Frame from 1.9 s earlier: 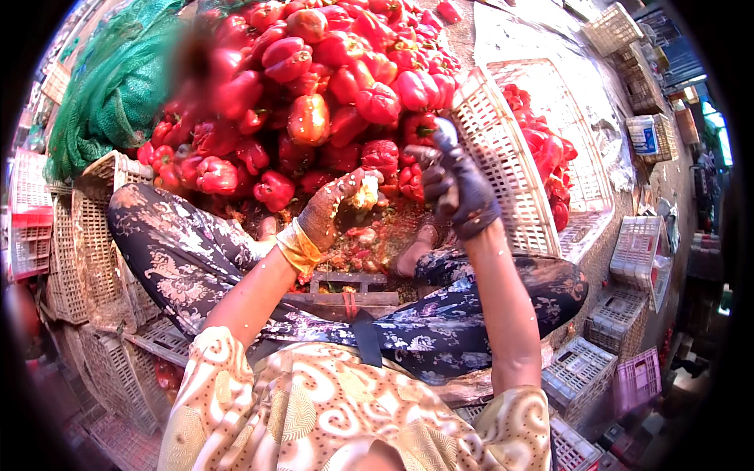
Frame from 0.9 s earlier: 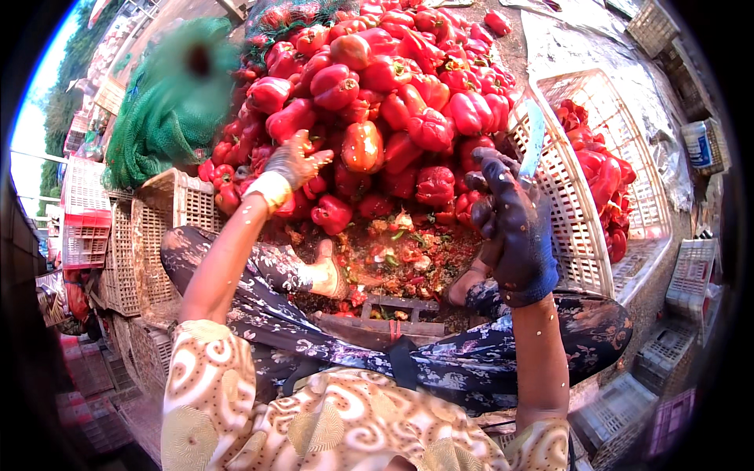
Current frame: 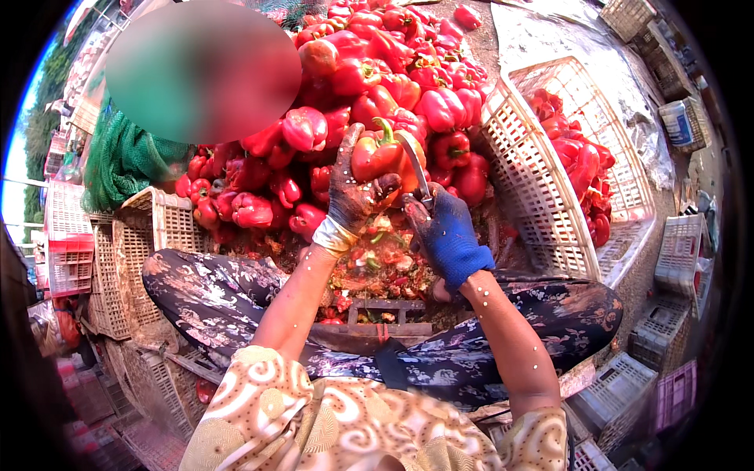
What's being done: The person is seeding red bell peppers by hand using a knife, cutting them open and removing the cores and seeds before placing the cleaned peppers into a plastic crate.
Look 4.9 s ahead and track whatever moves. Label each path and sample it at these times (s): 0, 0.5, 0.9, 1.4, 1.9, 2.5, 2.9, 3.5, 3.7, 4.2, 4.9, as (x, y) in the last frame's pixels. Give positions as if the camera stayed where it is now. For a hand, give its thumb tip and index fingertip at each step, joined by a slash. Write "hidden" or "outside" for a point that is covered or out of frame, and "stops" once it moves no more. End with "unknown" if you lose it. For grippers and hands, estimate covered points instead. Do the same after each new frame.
curved knife: (418, 171) (432, 177) (427, 174) (434, 189) (450, 190) (435, 189) (443, 180) (488, 188) (477, 189) (507, 157) (554, 102)
orange-red bell pepper: (384, 160) (335, 139) (381, 185) (379, 216) (379, 225) (396, 228) (412, 218) (427, 205) (413, 206) (558, 75) hidden
pale pepper core: hidden hidden hidden hidden hidden hidden hidden (380, 173) (367, 170) (336, 174) (111, 234)
left hand: (398, 180)/(357, 130) (338, 137)/(327, 124) (379, 188)/(382, 166) (377, 224)/(376, 196) (335, 224)/(344, 189) (366, 242)/(376, 199) (384, 220)/(384, 189) (386, 182)/(378, 152) (368, 177)/(362, 150) (346, 179)/(339, 150) (117, 241)/(104, 215)
right hand: (405, 203)/(413, 207) (401, 209)/(407, 177) (391, 216)/(400, 185) (395, 243)/(397, 231) (418, 255)/(404, 215) (404, 247)/(403, 248) (409, 237)/(422, 247) (436, 234)/(440, 231) (430, 238)/(435, 231) (557, 125)/(581, 121) (500, 145)/(498, 121)

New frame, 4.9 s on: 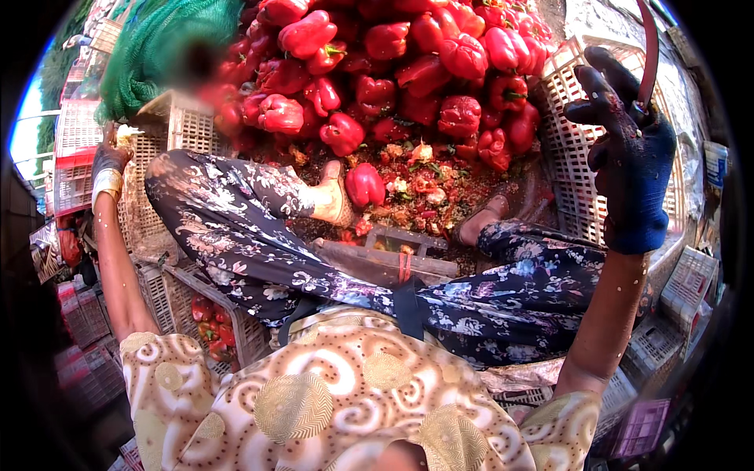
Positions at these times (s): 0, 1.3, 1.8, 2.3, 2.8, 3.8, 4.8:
curved knife: (648, 71) (526, 90) (488, 89) (437, 87) (427, 96) (452, 60) (487, 62)
red bell pepper: (365, 185) (377, 179) (431, 98) (380, 95) (366, 85) (389, 77) (370, 99)
left hand: (130, 142)/(120, 116) (396, 174)/(362, 157) (462, 131)/(409, 67) (407, 116)/(374, 63) (425, 123)/(340, 54) (421, 103)/(381, 52) (346, 96)/(364, 67)
right hand: (593, 88)/(589, 67) (514, 132)/(511, 85) (465, 130)/(467, 107) (437, 127)/(426, 91) (425, 144)/(418, 107) (433, 126)/(419, 105) (459, 121)/(459, 148)

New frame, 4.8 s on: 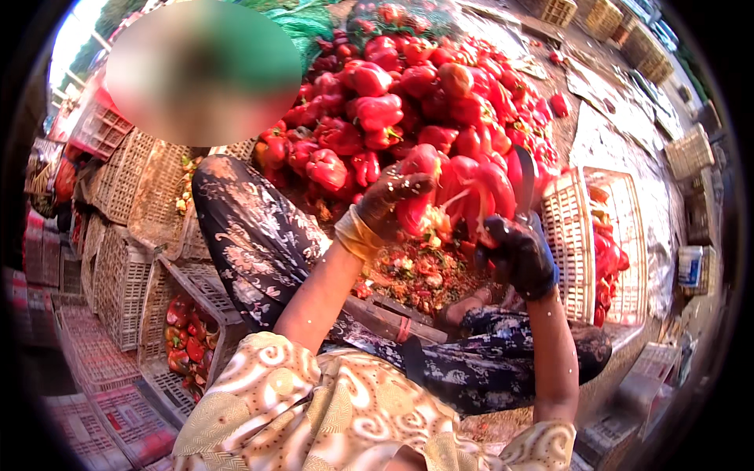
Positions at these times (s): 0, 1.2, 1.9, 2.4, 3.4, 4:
curved knife: (525, 188) (495, 202) (583, 236) (633, 259) (584, 234) (534, 218)
red bell pepper: (454, 192) (465, 242) (610, 259) hidden hidden hidden
red bell pepper: (495, 174) (495, 174) (495, 174) (495, 174) (488, 163) (530, 194)
pale pepper core: hidden hidden (455, 238) (222, 91) hidden hidden
left hand: (433, 182)/(444, 165) (459, 237)/(468, 211) (462, 226)/(454, 234) (226, 89)/(221, 83) (489, 175)/(490, 153) (534, 192)/(522, 169)
right hand: (497, 223)/(489, 241) (480, 241)/(484, 217) (618, 271)/(629, 264) (614, 268)/(631, 251) (571, 257)/(586, 237) (509, 240)/(505, 237)

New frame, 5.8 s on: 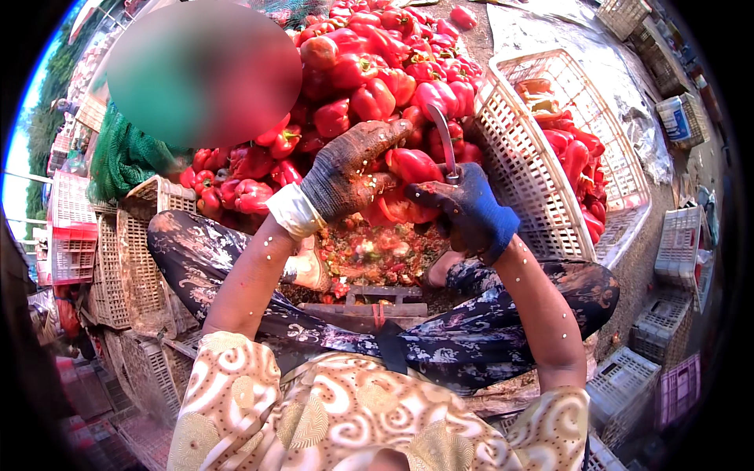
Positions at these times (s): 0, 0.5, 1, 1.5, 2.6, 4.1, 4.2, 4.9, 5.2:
curved knife: (447, 147) (452, 148) (571, 180) (533, 193) (457, 145) (433, 126) (436, 126) (456, 130) (462, 128)
red and orange bell pepper: (368, 144) (368, 144) (368, 144) (368, 144) (383, 131) (403, 136) (404, 137) (411, 166) (411, 162)
pale pepper core: hidden (345, 124) (114, 194) hidden hidden hidden hidden hidden hidden
left hand: (388, 179)/(407, 126) (366, 130)/(354, 115) (123, 184)/(112, 180) (230, 145)/(222, 119) (393, 142)/(382, 116) (401, 146)/(400, 129) (407, 150)/(403, 131) (414, 168)/(416, 150) (397, 161)/(409, 150)
right hand: (410, 193)/(409, 182) (413, 177)/(414, 188) (610, 152)/(582, 135) (563, 136)/(540, 116) (437, 174)/(430, 179) (416, 164)/(434, 113) (417, 164)/(435, 115) (423, 171)/(420, 173) (436, 161)/(425, 179)

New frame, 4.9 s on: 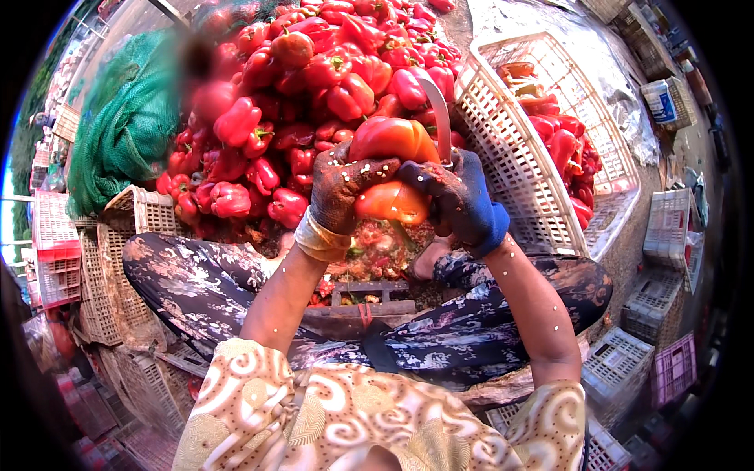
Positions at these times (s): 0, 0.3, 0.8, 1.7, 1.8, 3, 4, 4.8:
curved knife: (441, 124) (448, 121) (486, 109) (485, 119) (469, 131) (586, 117) (585, 131) (456, 157)
red and orange bell pepper: (392, 167) (392, 162) (420, 124) (407, 130) (398, 141) (598, 215) hidden hidden
red bell pepper: (388, 164) (388, 164) (388, 164) (388, 164) (388, 164) (388, 164) (395, 169) (414, 152)
left hand: (395, 167)/(397, 147) (377, 160)/(390, 146) (388, 143)/(376, 114) (379, 150)/(405, 140) (386, 156)/(408, 144) (332, 183)/(319, 122) (387, 182)/(393, 147) (406, 153)/(396, 132)
right hand: (406, 171)/(402, 171) (420, 158)/(408, 177) (431, 141)/(434, 132) (424, 159)/(442, 123) (415, 173)/(432, 127) (543, 129)/(553, 107) (529, 176)/(539, 153) (440, 187)/(440, 185)

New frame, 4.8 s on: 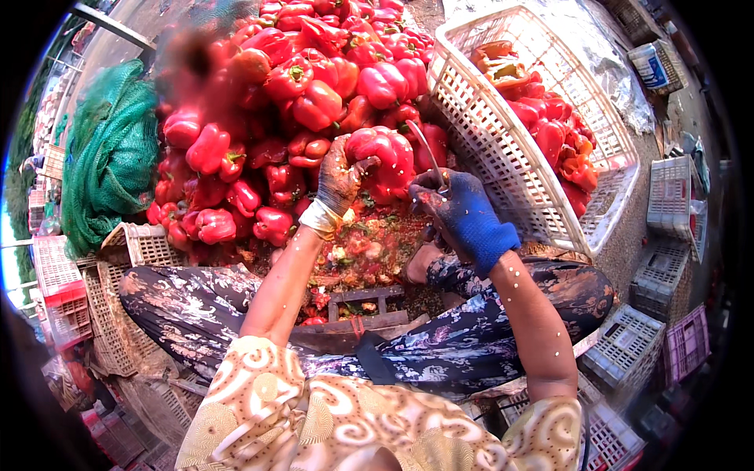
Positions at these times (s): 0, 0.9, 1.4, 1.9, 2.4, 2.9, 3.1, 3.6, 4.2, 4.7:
curved knife: (429, 159) (417, 126) (464, 119) (428, 149) (451, 138) (581, 153) (561, 160) (539, 186) (557, 138) (440, 125)
red bell pepper: (381, 161) (369, 167) (388, 139) (372, 170) (396, 176) (603, 109) hidden hidden hidden hidden
red bell pepper: (411, 183) (411, 183) (411, 183) (411, 183) (411, 183) (411, 183) (411, 183) (411, 183) (409, 174) (383, 130)
left hand: (377, 160)/(364, 138) (328, 157)/(346, 127) (313, 147)/(358, 138) (347, 156)/(352, 141) (335, 156)/(318, 119) (91, 218)/(80, 214) (97, 270)/(82, 272) (368, 192)/(383, 167) (403, 185)/(402, 168) (381, 156)/(378, 122)
right hand: (415, 195)/(416, 191) (387, 181)/(388, 168) (406, 174)/(407, 150) (381, 189)/(402, 115) (408, 173)/(418, 138) (610, 113)/(596, 117) (596, 124)/(585, 118) (570, 128)/(547, 103) (536, 119)/(515, 105) (402, 167)/(419, 114)

